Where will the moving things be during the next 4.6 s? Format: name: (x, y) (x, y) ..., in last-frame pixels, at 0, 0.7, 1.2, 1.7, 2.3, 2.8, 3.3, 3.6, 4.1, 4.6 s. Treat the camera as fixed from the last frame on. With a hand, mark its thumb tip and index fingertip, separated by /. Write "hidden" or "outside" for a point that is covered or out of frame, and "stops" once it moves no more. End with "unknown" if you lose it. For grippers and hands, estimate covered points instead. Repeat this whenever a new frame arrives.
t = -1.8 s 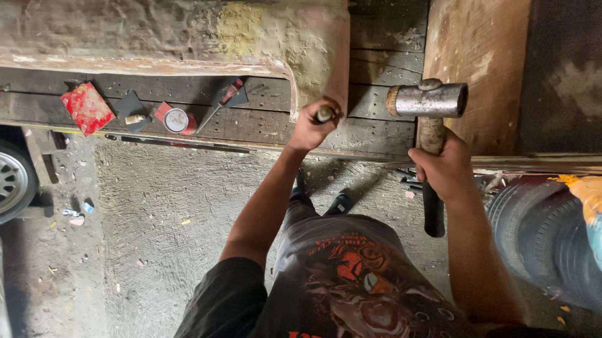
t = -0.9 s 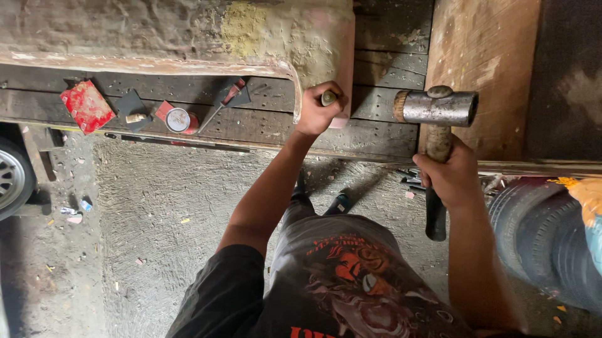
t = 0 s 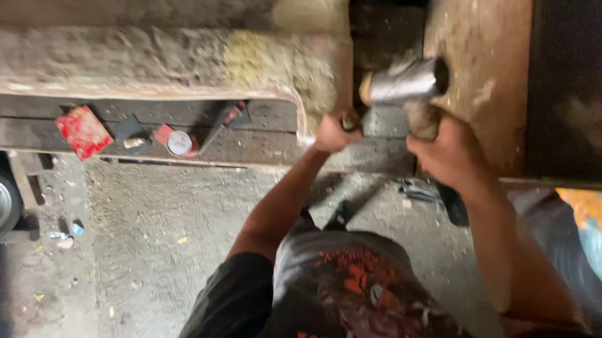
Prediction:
metal-headed mallet with black grip: (421, 118) (440, 137) (445, 130) (479, 114) (457, 122) (440, 113) (433, 143) (437, 149) (434, 147) (434, 135)
chisel with black and yellow handle: (349, 123) (342, 117) (356, 113) (362, 109) (358, 107) (349, 108) (342, 120) (336, 124) (335, 129) (337, 121)
left hand: (361, 129)/(357, 119) (356, 121)/(350, 120) (366, 122)/(364, 118) (371, 118)/(370, 111) (367, 118)/(364, 113) (362, 116)/(357, 112) (354, 123)/(351, 121) (349, 128)/(345, 127) (350, 130)/(344, 129) (354, 123)/(346, 125)
right hand: (409, 137)/(413, 113) (418, 157)/(427, 154) (427, 155)/(432, 145) (449, 131)/(457, 115) (434, 148)/(442, 133) (421, 136)/(424, 130) (413, 164)/(420, 160) (416, 169)/(422, 166) (419, 159)/(429, 148) (417, 151)/(424, 146)

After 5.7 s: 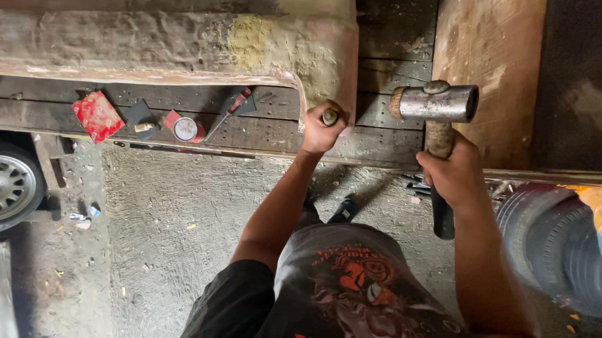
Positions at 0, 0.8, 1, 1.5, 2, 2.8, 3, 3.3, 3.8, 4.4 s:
metal-headed mallet with black grip: (438, 136) (426, 132) (429, 119) (423, 123) (408, 129) (455, 124) (474, 129) (463, 148) (461, 149) (439, 134)
chisel with black and yellow handle: (329, 116) (348, 116) (348, 104) (352, 110) (358, 116) (360, 108) (345, 98) (355, 104) (360, 112) (344, 107)
left hand: (345, 115)/(340, 117) (361, 117)/(356, 117) (363, 110)/(360, 101) (363, 119)/(360, 112) (365, 123)/(364, 116) (370, 119)/(367, 110) (360, 103)/(355, 100) (364, 112)/(361, 108) (367, 120)/(366, 117) (359, 111)/(356, 108)
right hand: (420, 154)/(427, 150) (414, 140)/(420, 141) (412, 131)/(418, 111) (405, 141)/(411, 124) (404, 151)/(409, 137) (433, 141)/(440, 134) (442, 145)/(452, 139) (432, 160)/(441, 158) (435, 161)/(440, 162) (422, 150)/(432, 145)

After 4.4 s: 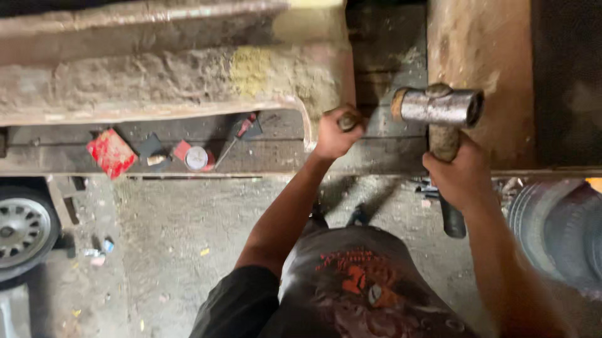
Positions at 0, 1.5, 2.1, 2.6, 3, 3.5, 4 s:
metal-headed mallet with black grip: (443, 140) (450, 176) (454, 173) (451, 174) (444, 170) (448, 130) (444, 138)
chisel with black and yellow handle: (346, 122) (338, 117) (335, 111) (339, 119) (352, 132) (342, 118) (352, 126)
left hand: (361, 125)/(358, 122) (350, 126)/(343, 117) (352, 113)/(349, 114) (357, 119)/(346, 122) (364, 133)/(358, 134) (356, 121)/(352, 120) (362, 128)/(361, 128)
right hand: (429, 157)/(437, 151) (432, 190)/(439, 186) (433, 189)/(440, 185) (432, 189)/(438, 185) (429, 186)/(435, 182) (423, 147)/(431, 143) (424, 158)/(432, 154)

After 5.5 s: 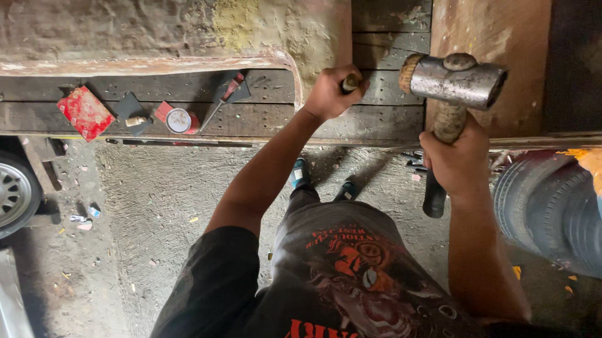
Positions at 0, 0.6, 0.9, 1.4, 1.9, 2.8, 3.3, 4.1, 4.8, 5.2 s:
metal-headed mallet with black grip: (449, 120) (448, 112) (440, 112) (438, 111) (443, 107) (431, 144) (446, 156) (451, 166) (459, 138) (462, 128)
chisel with black and yellow handle: (350, 83) (358, 86) (354, 85) (360, 88) (349, 86) (279, 85) (294, 87) (302, 100) (312, 109) (314, 91)
left hand: (364, 83)/(356, 88) (371, 90)/(363, 94) (368, 89)/(360, 92) (371, 94)/(364, 93) (360, 88)/(356, 93) (297, 76)/(292, 80) (311, 82)/(307, 85) (313, 109)/(312, 95) (314, 103)/(311, 98) (325, 83)/(323, 80)
right hand: (425, 133)/(433, 128) (424, 124)/(431, 118) (421, 125)/(428, 118) (418, 118)/(423, 113) (421, 121)/(428, 114) (414, 155)/(421, 153) (427, 168)/(435, 167) (434, 173)/(441, 172) (435, 151)/(444, 143) (441, 142)/(449, 136)

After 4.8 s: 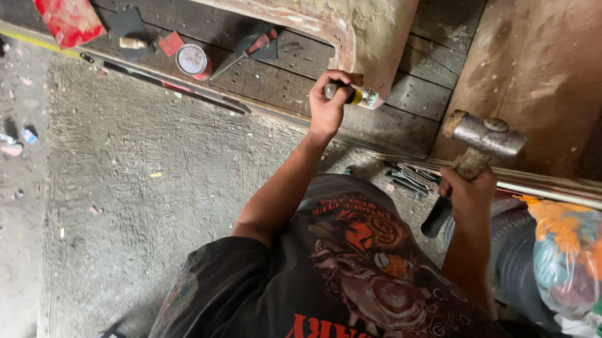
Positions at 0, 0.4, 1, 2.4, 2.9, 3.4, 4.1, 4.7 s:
metal-headed mallet with black grip: (471, 162) (474, 154) (474, 142) (499, 126) (497, 126) (477, 75) outside (390, 50)
chisel with black and yellow handle: (343, 93) (351, 76) (364, 82) (357, 125) (352, 118) (356, 95) (366, 71) (365, 76)
left hand: (347, 88)/(347, 81) (365, 71)/(365, 67) (375, 82)/(376, 77) (368, 130)/(363, 113) (364, 120)/(363, 107) (373, 97)/(368, 90) (387, 61)/(380, 66) (383, 64)/(379, 65)
right hand: (445, 168)/(456, 163) (451, 161)/(460, 158) (452, 155)/(460, 148) (472, 144)/(481, 134) (470, 145)/(479, 136) (456, 97)/(466, 87) (446, 16)/outside (412, 61)/(412, 31)

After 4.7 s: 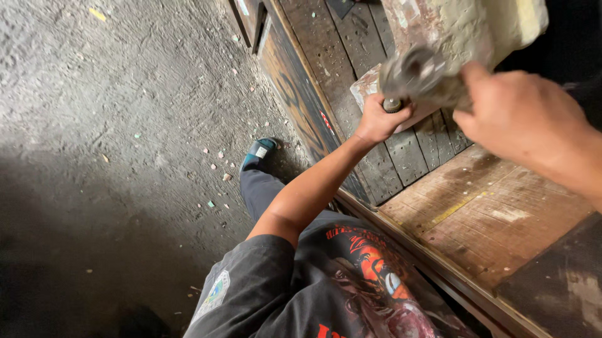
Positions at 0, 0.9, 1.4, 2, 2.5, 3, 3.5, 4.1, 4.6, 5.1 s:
metal-headed mallet with black grip: (454, 90) (454, 104) (465, 100) (486, 75) (494, 84) (490, 90) (504, 78) (500, 81) (498, 93) (480, 104)
chisel with black and yellow handle: (392, 103) (385, 109) (379, 102) (387, 104) (381, 106) (369, 116) (371, 120) (372, 117) (377, 111) (373, 122)
left hand: (413, 107)/(410, 104) (400, 113)/(399, 107) (399, 104)/(395, 102) (405, 108)/(400, 106) (403, 109)/(397, 109) (393, 115)/(386, 117) (393, 121)/(386, 122) (393, 118)/(389, 118) (399, 113)/(394, 110) (393, 122)/(387, 122)
right hand: (462, 113)/(482, 91) (466, 123)/(482, 99) (458, 126)/(450, 112) (477, 102)/(494, 87) (500, 122)/(516, 114) (497, 126)/(513, 115) (505, 114)/(520, 96) (490, 110)/(515, 103) (497, 127)/(517, 112) (485, 142)/(494, 133)

